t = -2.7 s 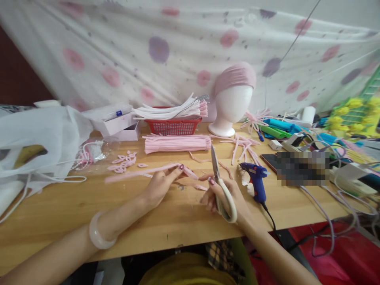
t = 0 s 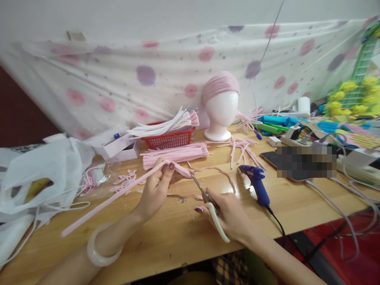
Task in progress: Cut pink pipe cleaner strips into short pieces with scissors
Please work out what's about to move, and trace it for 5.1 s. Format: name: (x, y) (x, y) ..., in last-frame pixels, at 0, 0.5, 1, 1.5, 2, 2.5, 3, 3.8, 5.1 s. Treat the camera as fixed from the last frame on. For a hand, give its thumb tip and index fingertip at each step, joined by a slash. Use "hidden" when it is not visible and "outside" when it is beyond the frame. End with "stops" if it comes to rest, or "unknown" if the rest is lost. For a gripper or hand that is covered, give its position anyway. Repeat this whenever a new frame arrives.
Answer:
pink pipe cleaner with folded tip: (134, 184) (135, 183) (129, 184) (131, 187) (131, 188) (132, 190) (132, 189) (127, 173) (130, 178)
left hand: (175, 164)/(180, 167) (175, 164)/(184, 171) (178, 164)/(179, 171) (178, 166)/(180, 175) (178, 166)/(179, 174) (178, 167)/(180, 175) (179, 167)/(180, 176) (173, 160)/(177, 168) (178, 164)/(187, 177)
right hand: (196, 208)/(209, 210) (196, 206)/(209, 210) (196, 209)/(209, 209) (196, 206)/(211, 208) (197, 202)/(210, 208) (196, 207)/(210, 208) (197, 204)/(208, 207) (203, 202)/(210, 201) (204, 202)/(215, 206)

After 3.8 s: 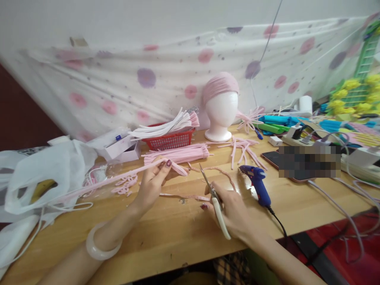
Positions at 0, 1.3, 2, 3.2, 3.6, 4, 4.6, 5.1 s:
pink pipe cleaner with folded tip: (128, 174) (130, 179) (130, 192) (137, 191) (135, 190) (130, 167) (131, 173) (136, 192)
left hand: (173, 161)/(176, 169) (177, 164)/(186, 177) (176, 167)/(179, 175) (173, 170)/(177, 175) (174, 169)/(177, 175) (176, 168)/(180, 176) (175, 165)/(183, 171) (181, 171)/(181, 177)
right hand: (203, 202)/(210, 202) (204, 202)/(215, 206) (203, 204)/(210, 206) (201, 211)/(212, 212) (201, 208)/(213, 213) (204, 197)/(208, 197) (210, 194)/(210, 188) (207, 193)/(207, 185)

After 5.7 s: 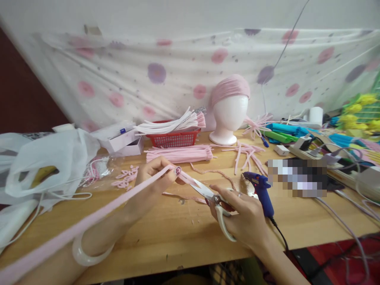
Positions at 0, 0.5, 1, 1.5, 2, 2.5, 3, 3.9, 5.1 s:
white-handled scissors: (215, 201) (214, 202) (220, 202) (226, 199) (224, 198) (221, 203) (212, 211) stops
pink pipe cleaner with folded tip: (131, 193) (129, 186) (128, 180) (146, 158) (164, 163) (186, 152) (173, 153) (181, 156) (177, 150)
left hand: (177, 169)/(176, 177) (179, 169)/(178, 178) (178, 167)/(176, 175) (186, 172)/(184, 178) (192, 184)/(192, 189) (200, 189)/(199, 188) (183, 164)/(179, 169) (185, 168)/(182, 174) (185, 167)/(178, 171)
right hand: (213, 202)/(211, 189) (214, 201)/(211, 190) (212, 199)/(215, 195) (210, 201)/(211, 191) (209, 193)/(207, 189) (211, 199)/(209, 197) (199, 216)/(198, 210) (197, 221)/(201, 215) (199, 219)/(205, 217)

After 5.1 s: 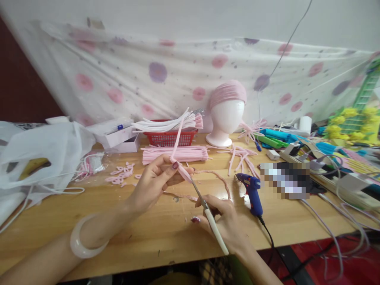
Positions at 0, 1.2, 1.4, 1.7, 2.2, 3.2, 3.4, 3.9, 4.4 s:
white-handled scissors: (207, 211) (213, 200) (214, 199) (217, 198) (212, 204) (210, 208) (210, 208) (210, 208) (214, 208)
pink pipe cleaner with folded tip: (176, 147) (169, 150) (171, 149) (186, 164) (188, 178) (132, 174) stops
left hand: (182, 164)/(175, 168) (178, 161)/(175, 163) (179, 162)/(176, 163) (190, 180)/(191, 178) (196, 190)/(201, 189) (183, 167)/(186, 175) stops
right hand: (193, 216)/(199, 214) (203, 199)/(207, 190) (201, 200)/(206, 192) (199, 201)/(203, 190) (200, 204)/(198, 201) (197, 212)/(199, 205) (198, 211)/(200, 208) (200, 208)/(200, 202) (203, 208)/(201, 202)

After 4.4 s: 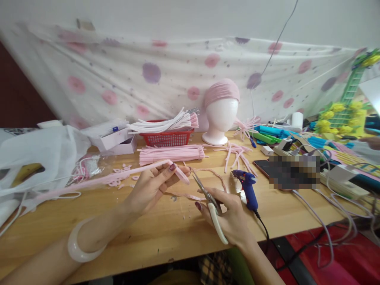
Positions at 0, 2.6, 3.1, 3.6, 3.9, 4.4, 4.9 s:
white-handled scissors: (211, 204) (223, 201) (204, 203) (202, 202) (201, 201) (218, 194) (213, 193)
pink pipe cleaner with folded tip: (128, 173) (135, 162) (127, 161) (127, 163) (125, 162) (136, 154) (164, 155)
left hand: (177, 166)/(179, 172) (173, 158)/(173, 163) (171, 157)/(173, 164) (173, 160)/(174, 167) (171, 160)/(174, 167) (172, 159)/(170, 164) (178, 170)/(174, 174)
right hand: (200, 205)/(198, 200) (226, 213)/(221, 190) (196, 208)/(196, 193) (196, 208)/(196, 195) (196, 206)/(195, 194) (209, 199)/(210, 188) (207, 196)/(209, 186)

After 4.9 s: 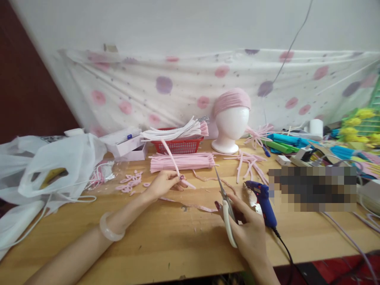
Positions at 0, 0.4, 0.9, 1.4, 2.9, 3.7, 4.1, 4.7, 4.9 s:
white-handled scissors: (226, 205) (227, 204) (222, 206) (222, 204) (230, 213) (243, 206) (241, 208) (233, 213) (238, 211)
pink pipe cleaner with folded tip: (175, 164) (186, 172) (167, 195) (162, 194) (170, 188) stops
bent pink pipe cleaner: hidden hidden hidden hidden hidden (238, 201) (238, 212) (218, 193) (211, 186)
left hand: (189, 179)/(184, 183) (190, 192)/(180, 201) (167, 204)/(151, 203) (180, 189)/(156, 194) unknown
right hand: (219, 208)/(221, 198) (221, 206)/(221, 199) (216, 209)/(218, 198) (216, 209)/(218, 198) (221, 216)/(227, 203) (231, 199)/(237, 193) (227, 203)/(231, 197) (220, 207)/(221, 205) (229, 202)/(225, 198)

